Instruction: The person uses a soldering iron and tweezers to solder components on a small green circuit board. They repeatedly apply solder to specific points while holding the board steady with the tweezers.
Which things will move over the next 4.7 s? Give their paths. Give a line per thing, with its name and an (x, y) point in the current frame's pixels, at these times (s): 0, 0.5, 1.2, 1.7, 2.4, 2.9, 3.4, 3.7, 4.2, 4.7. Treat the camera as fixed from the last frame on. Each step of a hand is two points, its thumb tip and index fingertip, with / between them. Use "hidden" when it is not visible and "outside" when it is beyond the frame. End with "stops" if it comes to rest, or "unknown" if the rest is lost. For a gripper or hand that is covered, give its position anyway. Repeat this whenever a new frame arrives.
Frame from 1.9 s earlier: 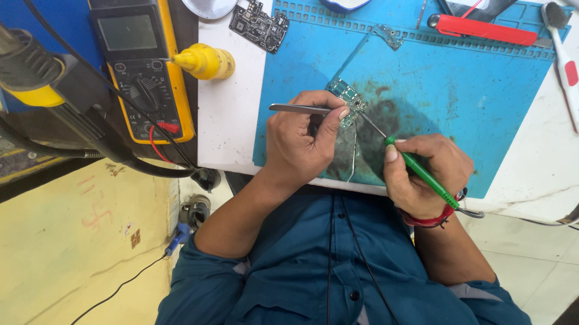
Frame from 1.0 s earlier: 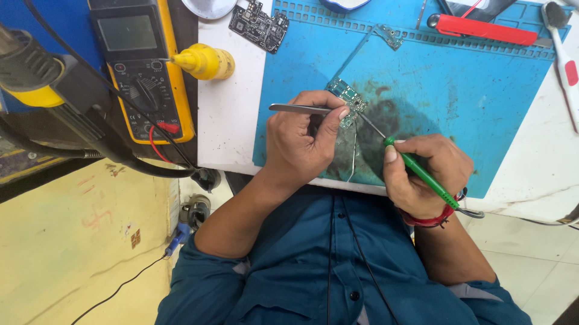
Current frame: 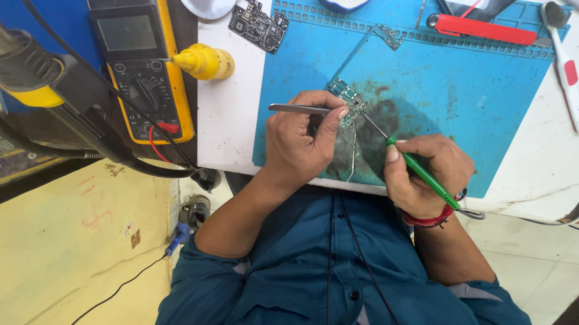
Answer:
green-handled soldering iron: (413, 163) (414, 164) (412, 164) (411, 164) (412, 164) (412, 164) (412, 165) (421, 165) (413, 152) (398, 131)
metal tweezers: (309, 109) (309, 109) (309, 109) (309, 110) (310, 110) (310, 110) (310, 110) (308, 110) (300, 112) (288, 112)
left hand: (343, 107)/(336, 103) (343, 106)/(336, 103) (344, 107)/(337, 103) (344, 107)/(337, 102) (344, 107)/(337, 104) (343, 107)/(336, 103) (344, 108)/(337, 104) (344, 107)/(337, 103) (338, 106)/(330, 98) (331, 110)/(323, 93)
right hand: (393, 145)/(403, 147) (394, 145)/(404, 147) (391, 146)/(402, 147) (391, 146)/(400, 148) (391, 145)/(402, 147) (392, 146)/(402, 146) (392, 146)/(401, 147) (403, 145)/(414, 142) (377, 143)/(399, 118) (356, 135)/(384, 99)

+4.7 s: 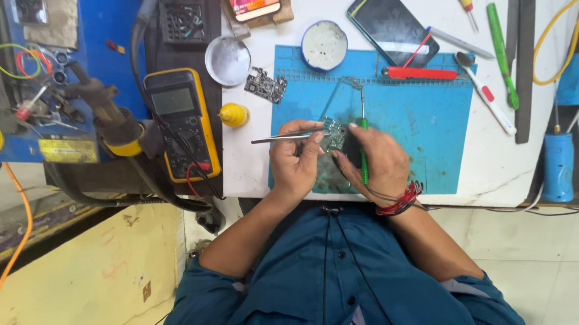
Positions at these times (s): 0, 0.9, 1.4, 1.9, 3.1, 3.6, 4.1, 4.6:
green-handled soldering iron: (365, 147) (366, 131) (373, 132) (372, 133) (369, 135) (370, 137) (397, 142) (395, 150)
metal tweezers: (289, 137) (284, 142) (283, 74) (289, 74) (295, 73) (295, 74) (319, 104) (321, 108)
small green circuit board: (333, 135) (338, 121) (337, 124) (337, 125) (334, 126) (334, 126) (344, 125) (344, 125)
left hand: (319, 135)/(313, 125) (309, 135)/(303, 122) (311, 64)/(307, 57) (314, 65)/(311, 59) (319, 65)/(315, 56) (319, 66)/(315, 57) (339, 104)/(338, 98) (341, 107)/(342, 102)
right hand: (337, 154)/(352, 125) (348, 137)/(355, 114) (348, 137)/(359, 115) (349, 138)/(359, 116) (345, 138)/(356, 118) (351, 138)/(357, 120) (385, 135)/(391, 121) (379, 136)/(384, 131)

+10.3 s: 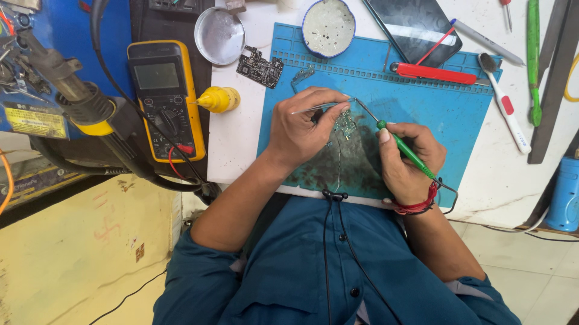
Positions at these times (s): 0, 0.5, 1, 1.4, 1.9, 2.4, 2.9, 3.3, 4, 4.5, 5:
green-handled soldering iron: (404, 147) (403, 147) (405, 146) (402, 158) (398, 182) stops
metal tweezers: (321, 107) (321, 107) (321, 105) (304, 117) (312, 141) stops
left hand: (346, 105)/(346, 98) (345, 105)/(346, 98) (345, 104)/(345, 96) (333, 115)/(330, 105) (337, 139)/(334, 134) stops
right hand: (386, 131)/(391, 127) (386, 131)/(391, 127) (388, 129)/(394, 124) (387, 144)/(394, 140) (381, 166)/(388, 165) (380, 166)/(385, 165) stops

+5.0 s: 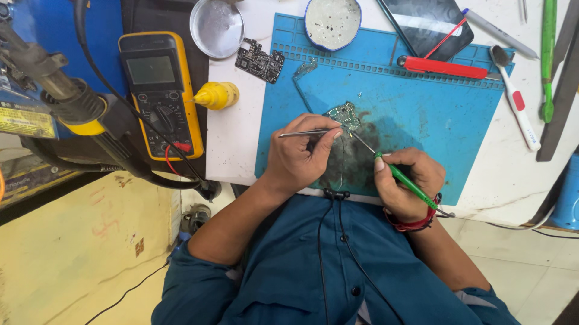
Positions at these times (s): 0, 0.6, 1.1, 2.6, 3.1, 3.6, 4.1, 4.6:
green-handled soldering iron: (398, 174) (398, 174) (398, 174) (407, 147) (405, 146) (406, 147) (413, 145) (404, 173)
metal tweezers: (312, 133) (313, 132) (312, 133) (323, 116) (323, 116) (323, 116) (322, 111) (303, 136)
left hand: (338, 130)/(335, 125) (338, 130)/(335, 125) (338, 131)/(335, 126) (345, 109)/(345, 100) (345, 108)/(345, 99) (346, 109)/(346, 100) (346, 109)/(344, 95) (331, 131)/(330, 125)
right hand: (381, 159)/(387, 159) (381, 159)/(387, 159) (380, 158)/(387, 158) (388, 129)/(396, 127) (387, 128)/(395, 126) (387, 129)/(395, 126) (396, 130)/(404, 124) (386, 155)/(394, 156)

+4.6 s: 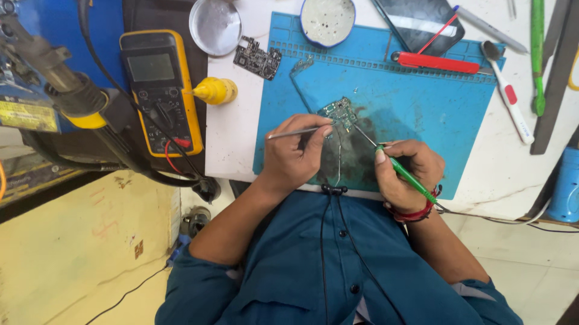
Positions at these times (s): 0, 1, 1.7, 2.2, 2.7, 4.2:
green-handled soldering iron: (400, 168) (395, 170) (396, 170) (395, 171) (395, 171) (357, 140)
metal tweezers: (302, 131) (310, 125) (309, 126) (310, 126) (309, 127) (263, 135)
small green circuit board: (340, 114) (340, 114) (340, 114) (340, 114) (340, 114) (322, 124)
left hand: (329, 126)/(327, 120) (335, 123)/(333, 121) (334, 122)/(332, 121) (334, 123)/(332, 121) (333, 123)/(331, 122) (293, 130)/(288, 121)
right hand: (382, 151)/(390, 151) (377, 154)/(384, 154) (379, 154)/(385, 156) (379, 154)/(385, 156) (378, 154)/(385, 155) (327, 145)/(339, 110)

